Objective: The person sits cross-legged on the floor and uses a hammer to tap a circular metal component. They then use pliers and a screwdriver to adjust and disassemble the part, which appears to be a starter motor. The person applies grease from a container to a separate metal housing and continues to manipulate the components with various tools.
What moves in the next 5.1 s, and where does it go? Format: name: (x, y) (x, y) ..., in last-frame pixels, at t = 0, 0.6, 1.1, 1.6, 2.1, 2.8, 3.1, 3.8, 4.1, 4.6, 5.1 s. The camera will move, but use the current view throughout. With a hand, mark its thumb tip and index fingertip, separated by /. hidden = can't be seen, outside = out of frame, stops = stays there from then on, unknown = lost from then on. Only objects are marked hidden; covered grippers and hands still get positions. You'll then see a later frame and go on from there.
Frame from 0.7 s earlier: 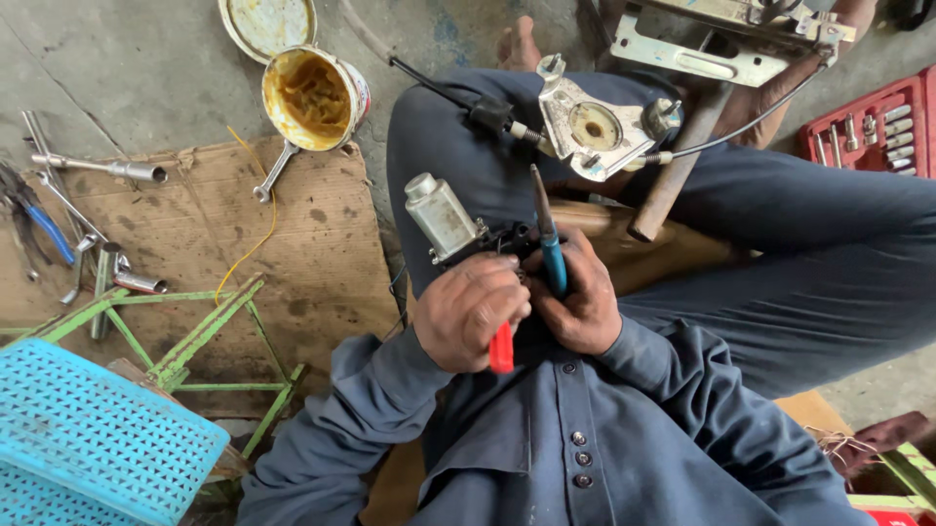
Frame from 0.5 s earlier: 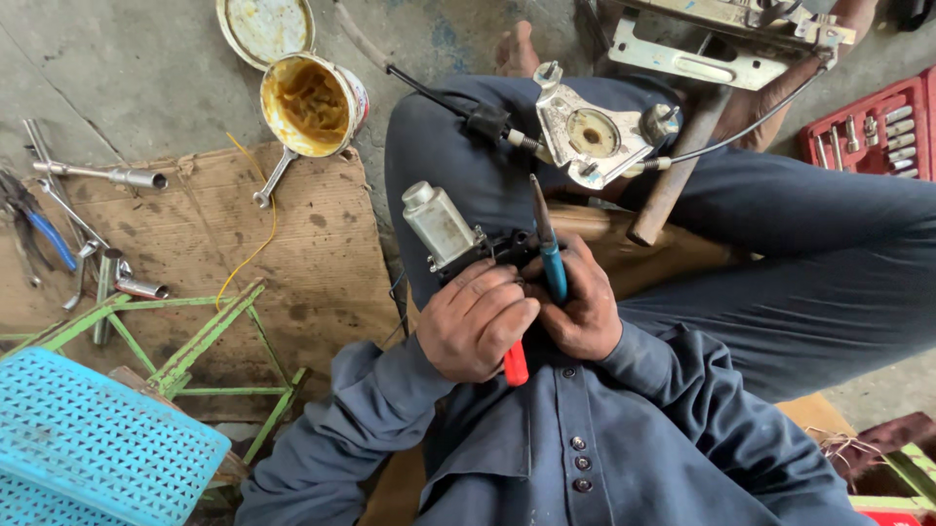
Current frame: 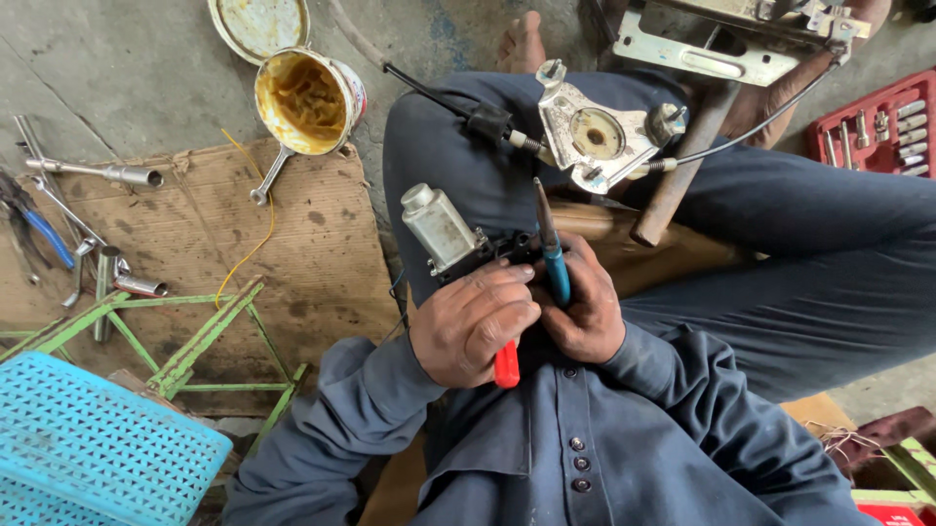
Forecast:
silver and black electric motor: (468, 247) (468, 244) (460, 253) (464, 269) (464, 268) (463, 265) (478, 269) (485, 261) (503, 263) stops
red-handled screwdriver: (505, 343) (521, 323) (541, 304) (546, 323) (542, 320) (516, 331) (479, 339) (461, 335) (491, 343) (521, 347) (535, 335)
teal-handled needle-nose pliers: (551, 250) (621, 285) (863, 517) (733, 392) (619, 306) (628, 284) (633, 270) stops
left hand: (519, 316)/(529, 304) (532, 300)/(532, 286) (545, 293)/(545, 277) (545, 300)/(555, 298) (551, 311)/(548, 298) (523, 315)/(527, 309) (509, 313)/(489, 308) (493, 324)/(475, 306) (521, 328)/(503, 312) (548, 330)/(532, 315) (560, 319)/(545, 301)
right hand: (537, 298)/(535, 268) (598, 310)/(603, 294) (867, 456)/(888, 456) (687, 363)/(711, 351) (641, 358)/(663, 342) (624, 318)/(652, 294) (543, 388)/(558, 354) (532, 310)/(548, 241) (559, 306)/(564, 251) (561, 303)/(566, 256) (620, 254)/(619, 235)

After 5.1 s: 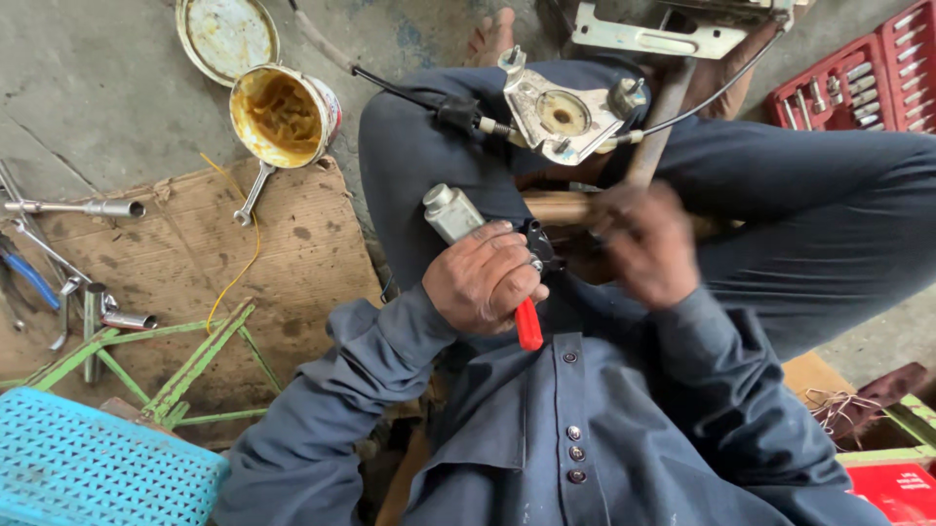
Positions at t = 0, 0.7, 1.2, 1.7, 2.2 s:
silver and black electric motor: (487, 235) (482, 239) (476, 241) (470, 236) (465, 234)
red-handled screwdriver: (524, 305) (521, 305) (523, 306) (537, 292) (549, 274)
ball-peen hammer: (657, 124) (814, 144) (720, 312) (709, 329) (762, 521)
left hand: (547, 287)/(529, 270) (546, 285)/(527, 275) (545, 285)/(524, 278) (553, 285)/(538, 276) (542, 266)/(536, 256)
right hand: (601, 224)/(597, 205) (796, 180)/(801, 100) (743, 447)/(743, 376) (685, 397)/(717, 352) (697, 452)/(728, 418)

